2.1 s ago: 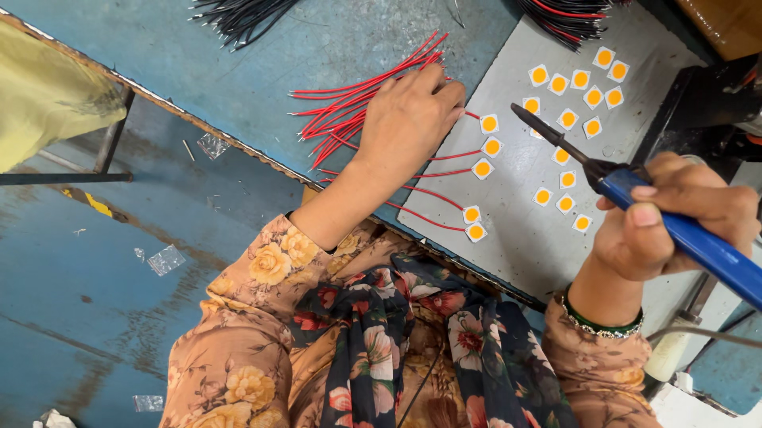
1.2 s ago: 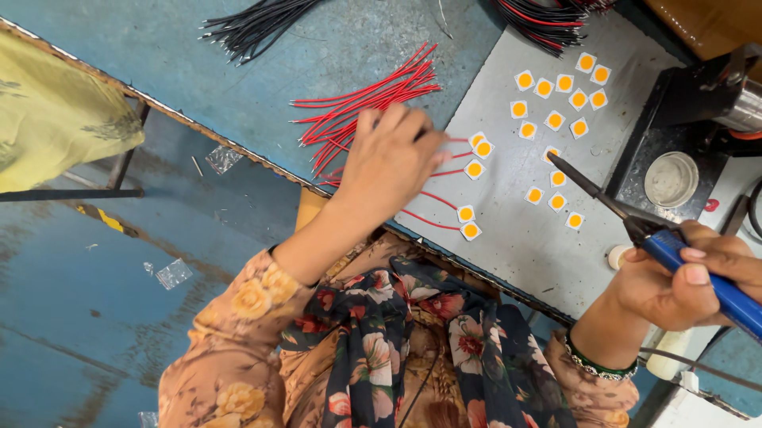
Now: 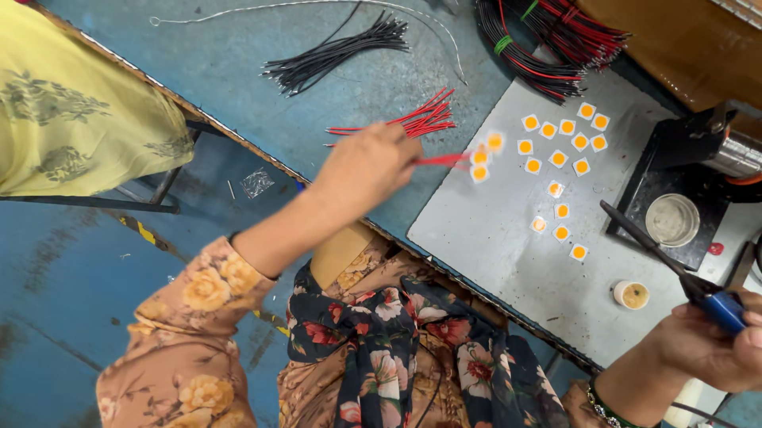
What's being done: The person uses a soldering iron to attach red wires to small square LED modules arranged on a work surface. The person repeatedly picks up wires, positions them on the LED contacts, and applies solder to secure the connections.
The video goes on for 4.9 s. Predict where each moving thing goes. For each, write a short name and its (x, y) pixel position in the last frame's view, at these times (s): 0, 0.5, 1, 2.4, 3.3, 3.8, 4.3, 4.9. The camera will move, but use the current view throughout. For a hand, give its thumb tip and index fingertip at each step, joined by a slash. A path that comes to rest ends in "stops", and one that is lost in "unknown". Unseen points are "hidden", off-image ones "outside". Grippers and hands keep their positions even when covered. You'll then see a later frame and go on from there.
blue soldering iron: (712, 302) (716, 319) (733, 342) (680, 308) (701, 274) (692, 277) (690, 283) (689, 285)
square yellow LED module: (538, 225) (538, 225) (538, 225) (538, 225) (538, 225) (547, 223) (558, 223) (564, 233)
square yellow LED module: (561, 233) (561, 233) (561, 233) (561, 233) (561, 233) (561, 233) (561, 233) (528, 209)
right hand: outside/(736, 322) (758, 359)/(736, 334) outside/(761, 359) (688, 330)/(692, 323) (726, 305)/(720, 289) (715, 304)/(710, 291) (714, 307)/(707, 295) (712, 308)/(708, 298)

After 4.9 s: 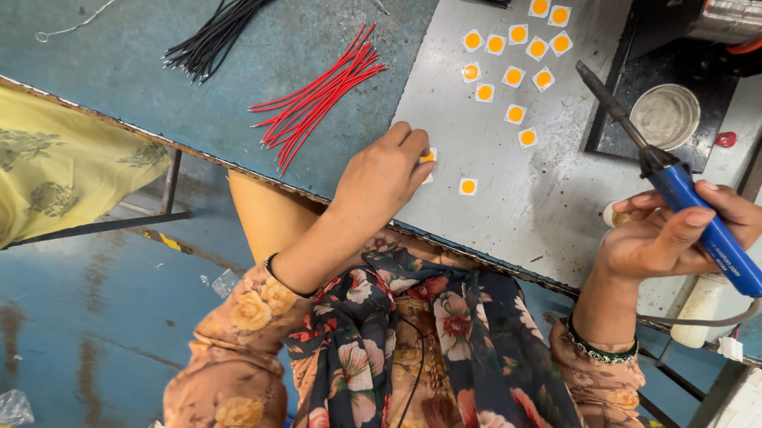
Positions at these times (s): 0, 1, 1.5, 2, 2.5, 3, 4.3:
blue soldering iron: (675, 187) (682, 183) (685, 183) (679, 187) (685, 192) stops
square yellow LED module: (429, 156) (426, 157) (426, 157) (424, 176) (429, 180) stops
square yellow LED module: (468, 187) (468, 187) (468, 187) (468, 187) (442, 133) (430, 161) (430, 161)
square yellow LED module: (485, 92) (485, 92) (485, 92) (485, 92) (485, 92) (490, 99) (440, 142)
left hand: (433, 166)/(421, 150) (415, 186)/(413, 170) (422, 172)/(424, 147) (421, 186)/(429, 166) (438, 140)/(445, 128) (478, 115)/(485, 93) (440, 124)/(452, 103)
right hand: (701, 214)/(707, 196) (713, 213)/(715, 190) (717, 211)/(715, 187) (713, 217)/(719, 194) (720, 224)/(720, 202) stops

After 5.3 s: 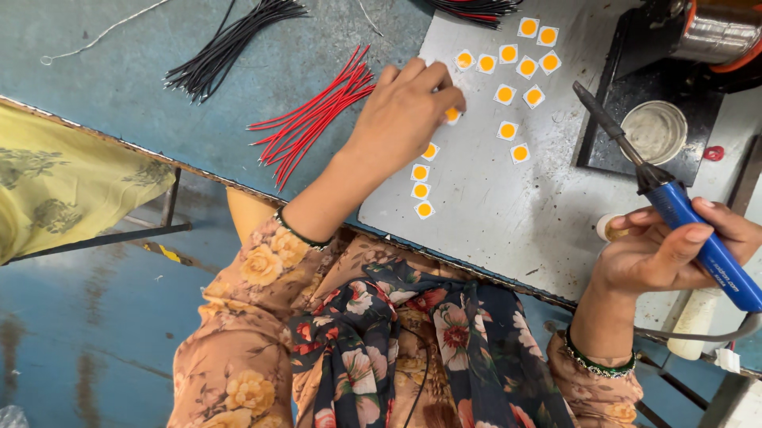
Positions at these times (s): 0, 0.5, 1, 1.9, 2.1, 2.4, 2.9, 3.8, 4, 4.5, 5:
square yellow LED module: (452, 114) (432, 140) stops
square yellow LED module: (464, 59) (465, 61) (454, 77) (433, 121) stops
square yellow LED module: (486, 63) (486, 63) (486, 63) (486, 63) (486, 63) (486, 63) (489, 66) (473, 133) (468, 136) (465, 142) (465, 142)
square yellow LED module: (505, 94) (505, 94) (505, 94) (505, 94) (505, 94) (505, 94) (505, 94) (505, 94) (505, 94) (505, 100) (501, 110)
left hand: (439, 116)/(456, 109) (452, 83)/(457, 61) (432, 69)/(459, 62) (419, 117)/(440, 121) (420, 122)/(437, 120) (453, 108)/(457, 86) (471, 74)/(480, 53) (463, 138)/(469, 124) (459, 139)/(463, 124) (492, 100)/(493, 86) (494, 119)/(497, 95)

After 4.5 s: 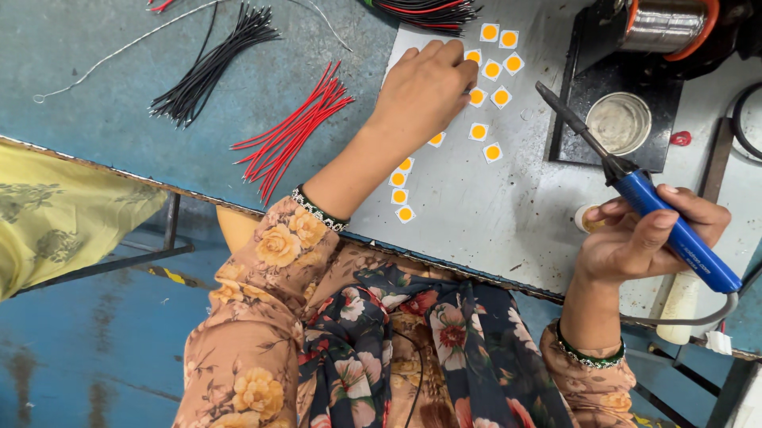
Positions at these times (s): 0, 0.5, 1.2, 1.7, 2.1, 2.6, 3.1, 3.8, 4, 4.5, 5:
blue soldering iron: (638, 191) (637, 192) (637, 192) (638, 192) (637, 192) (639, 191) (651, 192) (659, 192) (654, 191) (652, 193) (648, 192)
square yellow LED module: (436, 138) (436, 138) (436, 138) (436, 138) (447, 144) (447, 132) (447, 119) (449, 118) (447, 120) (447, 120) hidden
square yellow LED module: (476, 97) (473, 107) (455, 113) (445, 188) (439, 182) (439, 182) (439, 182) (439, 182) (434, 181) (454, 183) hidden
square yellow LED module: (479, 132) (479, 132) (479, 132) (479, 132) (479, 132) (486, 133) (454, 152) (454, 152) (454, 152) hidden hidden
left hand: (462, 98)/(462, 84) (466, 117)/(466, 93) (454, 122)/(454, 104) (435, 188)/(443, 185) (440, 149)/(444, 142) (483, 147)/(485, 126) (405, 125)/(414, 103) (441, 131)/(447, 111) (429, 191)/(430, 173) (452, 193)/(462, 168) (476, 173)/(486, 155)
right hand: (668, 215)/(674, 195) (667, 214)/(668, 197) (667, 214)/(672, 197) (672, 213)/(673, 195) (669, 210)/(670, 194) (670, 212)/(671, 194) (683, 218)/(685, 198) (690, 218)/(692, 197) (688, 218)/(689, 198) (686, 214)/(679, 198) (688, 211)/(683, 193)

